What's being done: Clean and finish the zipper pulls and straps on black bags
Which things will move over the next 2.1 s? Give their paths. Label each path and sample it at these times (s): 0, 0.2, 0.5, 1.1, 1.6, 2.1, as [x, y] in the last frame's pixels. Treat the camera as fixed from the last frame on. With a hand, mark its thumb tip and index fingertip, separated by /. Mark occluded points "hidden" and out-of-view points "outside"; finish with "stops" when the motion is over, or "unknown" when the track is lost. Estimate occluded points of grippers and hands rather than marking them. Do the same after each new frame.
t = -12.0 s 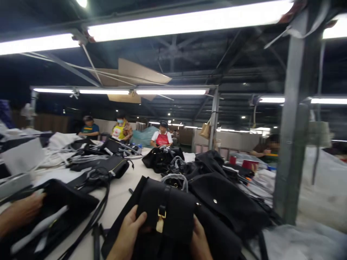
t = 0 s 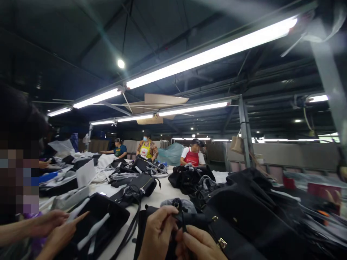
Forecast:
black backpack with gold buckles: [176, 235] [173, 235] [175, 242] [173, 239] [175, 242] [174, 243]
left hand: [175, 216]/[180, 216] [171, 215]/[173, 218] [175, 223]/[171, 223] [174, 238]/[169, 242] [175, 244]/[175, 236] [164, 237]/[162, 243]
right hand: [180, 228]/[176, 241] [171, 233]/[173, 252] [175, 246]/[171, 246] [170, 238]/[173, 248] [178, 237]/[186, 245] [175, 246]/[176, 236]

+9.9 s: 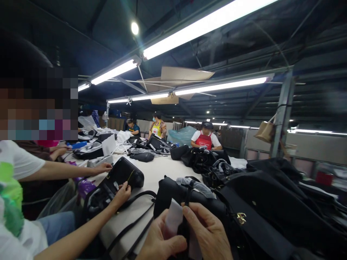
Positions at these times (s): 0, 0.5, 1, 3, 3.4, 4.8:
white wrapping paper piece: [175, 218] [175, 223] [175, 227] [184, 226] [192, 230] [207, 234]
right hand: [181, 207]/[179, 213] [181, 206]/[179, 205] [182, 203]/[184, 195] [184, 203]/[183, 186] [191, 203]/[188, 184] unknown

